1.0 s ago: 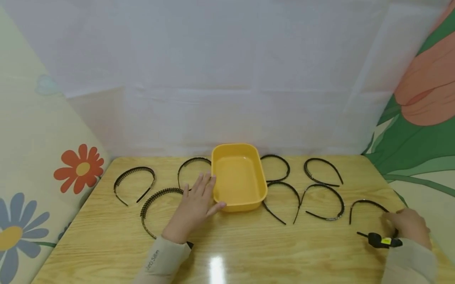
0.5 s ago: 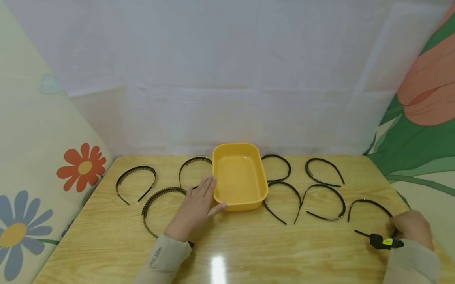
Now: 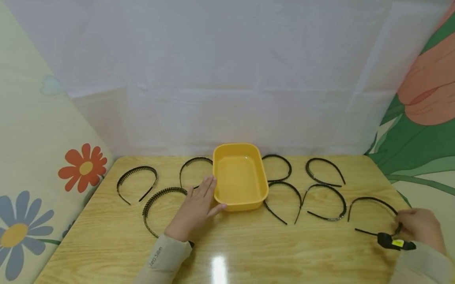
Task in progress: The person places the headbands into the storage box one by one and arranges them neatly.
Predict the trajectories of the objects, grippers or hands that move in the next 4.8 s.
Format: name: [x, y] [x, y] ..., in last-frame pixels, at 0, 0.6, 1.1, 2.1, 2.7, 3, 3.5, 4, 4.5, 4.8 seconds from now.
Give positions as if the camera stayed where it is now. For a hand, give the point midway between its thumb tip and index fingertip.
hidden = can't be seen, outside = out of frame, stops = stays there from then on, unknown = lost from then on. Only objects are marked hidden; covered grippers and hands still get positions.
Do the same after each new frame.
black toothed headband: [375, 216] [377, 204] [362, 184] [305, 171] [273, 168] [259, 170] [243, 173] [237, 176] [237, 178] [240, 180]
right hand: [382, 219] [389, 202] [370, 183] [308, 165] [276, 158] [261, 159] [241, 160] [234, 163] stops

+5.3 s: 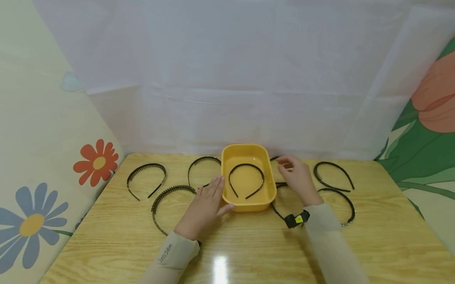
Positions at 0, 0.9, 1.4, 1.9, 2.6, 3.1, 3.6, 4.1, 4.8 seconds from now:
black toothed headband with silver accents: [334, 207] [334, 207] [334, 207] [334, 207] [334, 208] [334, 204] [333, 198] [333, 189] [316, 173]
right hand: [262, 162] [314, 176] [332, 188] [335, 197] [336, 203] [337, 193] [334, 187] [335, 180] [321, 167]

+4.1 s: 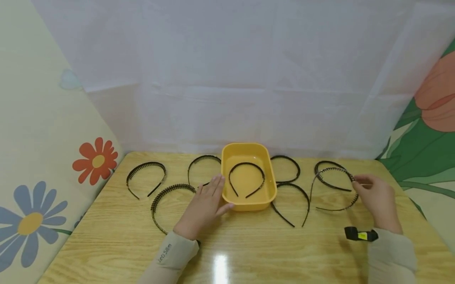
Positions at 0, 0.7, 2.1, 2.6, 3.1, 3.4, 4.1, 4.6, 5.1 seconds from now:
black toothed headband with silver accents: [334, 189] [317, 172] [257, 172] [248, 179] [245, 184] stops
right hand: [337, 179] [322, 166] [255, 156] [242, 162] [241, 164] [245, 163] [280, 164] [305, 169] [314, 178]

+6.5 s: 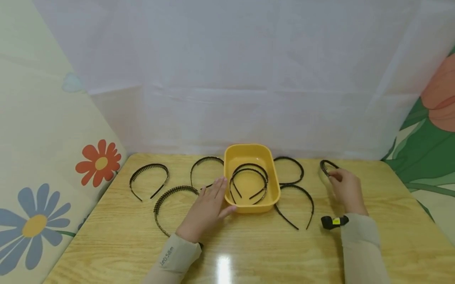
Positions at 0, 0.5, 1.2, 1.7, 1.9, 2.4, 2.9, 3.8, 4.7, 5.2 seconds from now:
black toothed headband: [332, 173] [325, 167] [303, 159] [283, 159] [275, 162] [257, 173] [247, 179] [247, 182] stops
right hand: [313, 174] [312, 162] [300, 157] [286, 158] [276, 162] [256, 170] [243, 174] [248, 175] [270, 170] [283, 177]

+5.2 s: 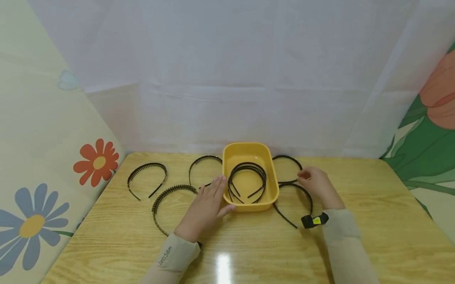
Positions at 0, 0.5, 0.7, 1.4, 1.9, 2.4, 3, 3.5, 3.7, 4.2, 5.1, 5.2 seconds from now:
black toothed headband: [293, 204] [293, 204] [293, 204] [293, 204] [296, 203] [298, 190] [302, 170] [293, 166] [286, 164] [271, 164] [250, 177] [248, 178]
right hand: [282, 176] [287, 186] [287, 188] [289, 190] [292, 185] [295, 175] [304, 160] [297, 158] [290, 158] [274, 161] [252, 170] [251, 170]

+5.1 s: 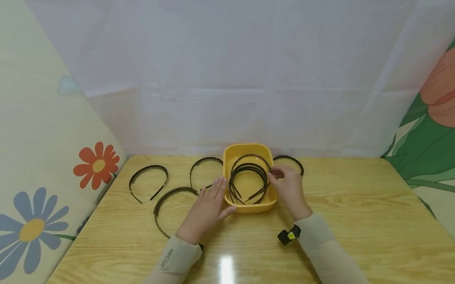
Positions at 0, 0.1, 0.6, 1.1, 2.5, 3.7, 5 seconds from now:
black toothed headband: [289, 169] [289, 169] [289, 169] [289, 169] [288, 170] [291, 181] [296, 178]
right hand: [253, 170] [252, 171] [253, 173] [257, 169] [286, 174] [291, 180] [295, 166]

